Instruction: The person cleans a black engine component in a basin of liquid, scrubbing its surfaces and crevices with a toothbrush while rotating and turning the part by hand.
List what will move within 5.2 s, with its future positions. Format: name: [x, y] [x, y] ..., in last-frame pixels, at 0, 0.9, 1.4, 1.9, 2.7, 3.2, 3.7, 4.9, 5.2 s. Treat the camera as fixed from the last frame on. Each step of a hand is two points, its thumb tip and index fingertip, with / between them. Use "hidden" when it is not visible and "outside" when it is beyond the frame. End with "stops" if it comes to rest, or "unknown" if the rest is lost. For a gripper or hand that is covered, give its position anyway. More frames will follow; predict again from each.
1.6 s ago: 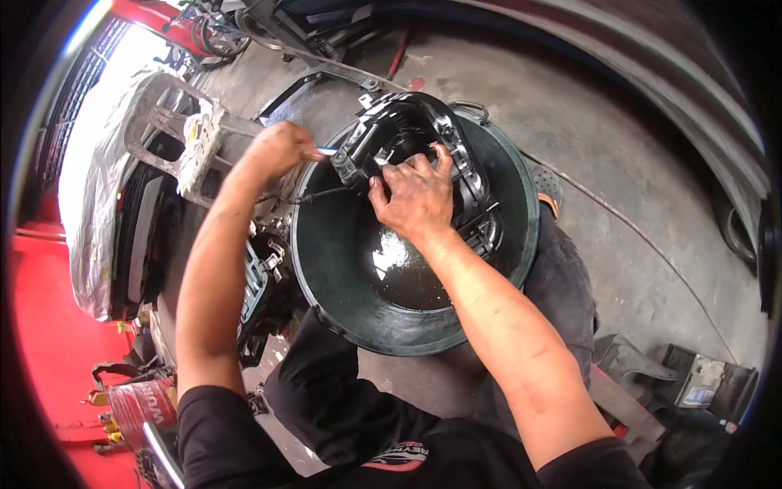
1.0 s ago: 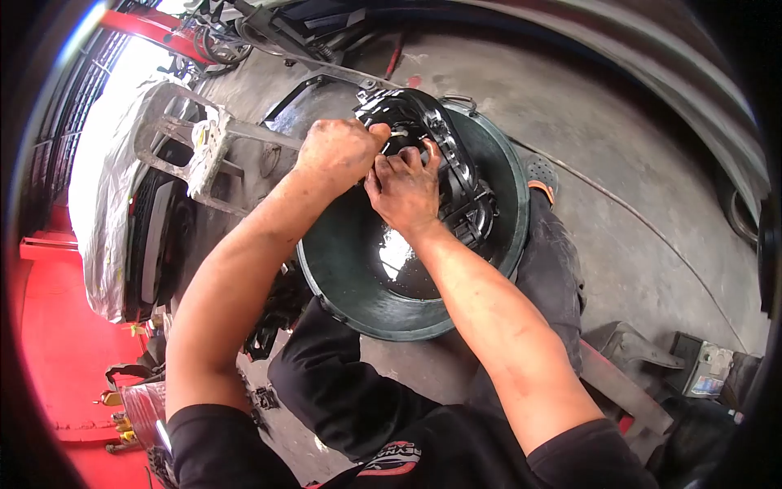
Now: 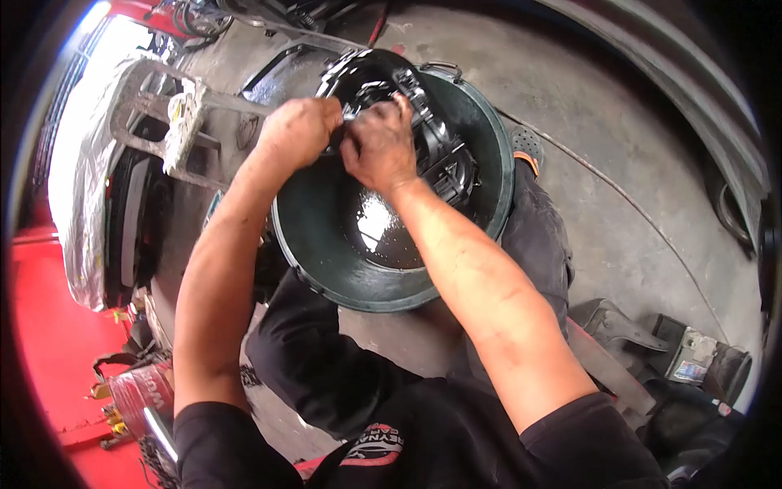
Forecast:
black engine intake manifold: [413, 122] [370, 151] [360, 170] [350, 189] [357, 139] [384, 58] [372, 78] [284, 101] [303, 116]
blue and white toothbrush: [347, 117] [251, 158] [245, 141] [262, 139] [177, 179] [203, 148] [231, 156] [231, 105] [234, 98]
left hand: [338, 115]/[331, 116] [241, 182]/[236, 179] [260, 153]/[269, 151] [281, 142]/[287, 141] [198, 162]/[226, 147] [206, 128]/[234, 103] [236, 142]/[264, 120] [246, 97]/[239, 89] [246, 99]/[242, 89]
right hand: [348, 138]/[352, 126] [358, 119]/[389, 106] [368, 100]/[408, 97] [336, 135]/[371, 103] [253, 184]/[289, 106] [264, 151]/[292, 49] [268, 155]/[268, 103] [273, 150]/[291, 84] [315, 132]/[332, 80]

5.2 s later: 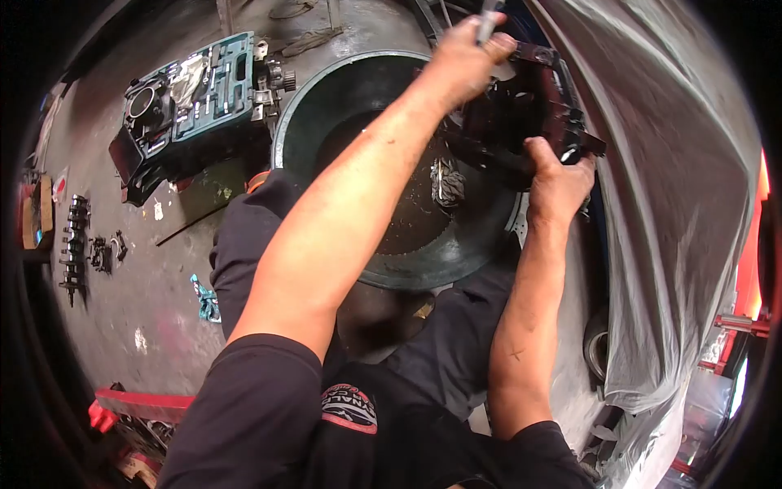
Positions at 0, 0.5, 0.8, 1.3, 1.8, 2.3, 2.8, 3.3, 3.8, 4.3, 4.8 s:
black engine intake manifold: [523, 110] [529, 146] [531, 146] [526, 154] [519, 159] [512, 156] [522, 164] [524, 169] [529, 173] [519, 168] [534, 161]
blue and white toothbrush: [486, 22] [348, 141] [346, 159] [395, 153] [460, 163] [450, 173] [463, 177] [466, 174] [469, 171] [458, 178] [463, 155]
left hand: [503, 42]/[491, 24] [349, 154]/[341, 153] [342, 170]/[335, 168] [397, 169]/[393, 179] [450, 174]/[445, 188] [437, 179]/[426, 193] [456, 186]/[439, 192] [446, 166]/[440, 164] [461, 179]/[444, 178] [443, 181]/[427, 186] [455, 171]/[437, 177]
right hand: [535, 137]/[565, 127] [585, 188]/[588, 175] [591, 187]/[586, 173] [578, 196]/[582, 181] [565, 203]/[567, 189] [555, 196]/[569, 172] [571, 211]/[577, 184] [539, 209]/[566, 162] [549, 214]/[574, 171] [563, 211]/[576, 173] [577, 209]/[579, 201]

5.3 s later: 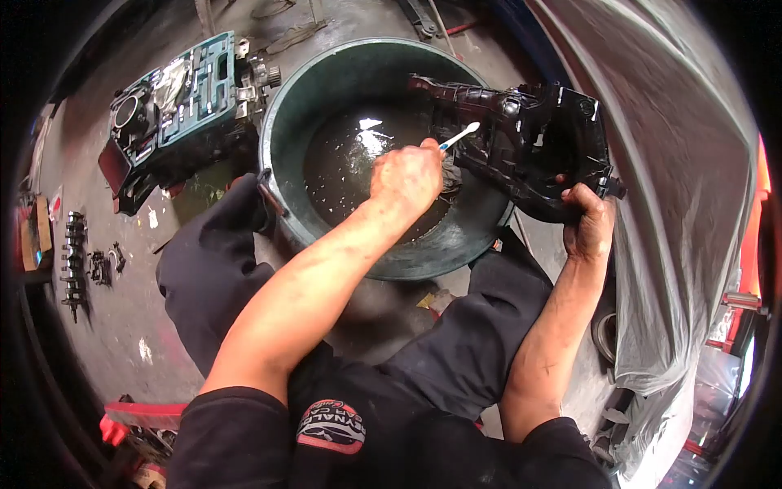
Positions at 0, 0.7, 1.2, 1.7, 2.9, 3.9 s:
black engine intake manifold: [523, 141] [525, 146] [523, 144] [523, 144] [547, 141] [559, 146]
blue and white toothbrush: [448, 143] [476, 148] [464, 153] [452, 157] [483, 169] [461, 142]
left hand: [440, 154]/[423, 164] [447, 164]/[453, 154] [454, 171]/[457, 167] [438, 165]/[436, 150] [469, 181]/[467, 173] [451, 151]/[446, 144]
right hand: [572, 192]/[573, 169] [571, 191]/[576, 160] [567, 189]/[575, 156] [574, 194]/[577, 164] [576, 187]/[593, 151] [581, 187]/[597, 155]

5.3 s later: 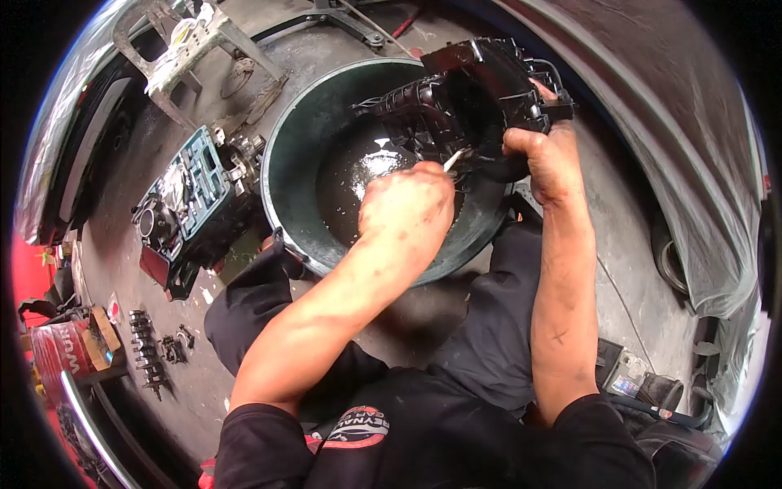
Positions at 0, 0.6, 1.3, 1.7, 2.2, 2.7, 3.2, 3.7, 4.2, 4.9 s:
black engine intake manifold: [470, 108] [476, 103] [474, 102] [457, 101] [472, 90] [492, 85] [482, 94] [470, 92] [463, 99] [474, 104]
blue and white toothbrush: [448, 164] [470, 156] [470, 145] [478, 136] [486, 127] [459, 145] [490, 156] [480, 158] [479, 135] [427, 110]
left hand: [428, 187]/[419, 192] [432, 191]/[435, 171] [466, 159]/[466, 135] [486, 154]/[482, 142] [480, 133]/[475, 122] [467, 145]/[468, 134] [481, 188]/[483, 163] [499, 178]/[490, 152] [476, 181]/[482, 162] [416, 158]/[416, 129]
right hand: [505, 135]/[519, 84] [509, 136]/[523, 85] [519, 141]/[527, 87] [516, 145]/[520, 87] [518, 141]/[528, 85] [491, 134]/[515, 85] [502, 132]/[521, 86] [505, 133]/[519, 80] [510, 133]/[519, 81] [522, 132]/[532, 82]

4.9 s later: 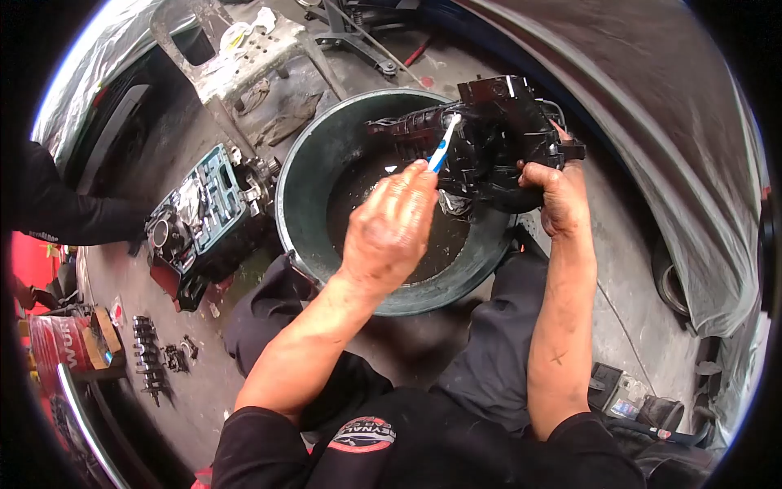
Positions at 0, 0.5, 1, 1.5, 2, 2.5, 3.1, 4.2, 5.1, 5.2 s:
black engine intake manifold: [483, 144] [479, 146] [474, 145] [477, 147] [476, 144] [475, 145] [474, 145] [519, 132] [505, 130] [505, 132]
blue and white toothbrush: [440, 153] [450, 173] [449, 181] [447, 171] [423, 145] [422, 139] [415, 148] hidden hidden hidden
left hand: [429, 197]/[430, 171] [456, 216]/[458, 200] [454, 227]/[454, 222] [459, 212]/[454, 205] [433, 180]/[424, 174] [431, 170]/[424, 162] [425, 181]/[426, 171] [363, 247]/[357, 242] [378, 237]/[371, 237] [380, 230]/[374, 229]
right hand: [525, 172]/[536, 122] [523, 172]/[533, 121] [519, 173]/[528, 121] [526, 173]/[530, 125] [527, 174]/[529, 128] [532, 176]/[532, 136] [529, 178]/[529, 136] [480, 181]/[512, 137] [456, 190]/[491, 138] [452, 193]/[488, 141]

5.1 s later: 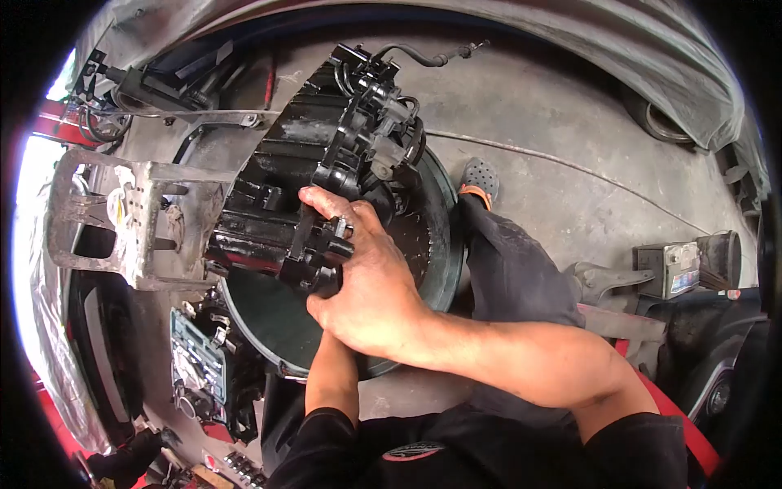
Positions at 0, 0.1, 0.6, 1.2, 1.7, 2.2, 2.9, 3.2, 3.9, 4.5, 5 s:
black engine intake manifold: [324, 165] [327, 165] [333, 175] [298, 193] [277, 213] [280, 226] [283, 226] [283, 204] [337, 149] [322, 163] [327, 159]
blue and white toothbrush: hidden hidden [325, 337] [319, 294] [266, 291] [269, 239] [265, 227] [259, 245] hidden hidden hidden
left hand: [349, 283]/[344, 285] [344, 279]/[339, 281] [315, 286]/[321, 285] [323, 301]/[329, 303] [274, 306]/[285, 310] [273, 250]/[295, 258] [278, 236]/[298, 241] [272, 249]/[290, 257] [274, 258]/[289, 249] [277, 249]/[293, 235] [256, 263]/[274, 244]
right hand: [323, 287]/[313, 195] [323, 292]/[312, 202] [321, 300]/[307, 211] [320, 288]/[307, 199] [319, 264]/[312, 157] [330, 250]/[322, 147] [327, 255]/[322, 153] [318, 262]/[317, 158] [297, 291]/[284, 200] [298, 290]/[270, 210] [291, 291]/[273, 211]

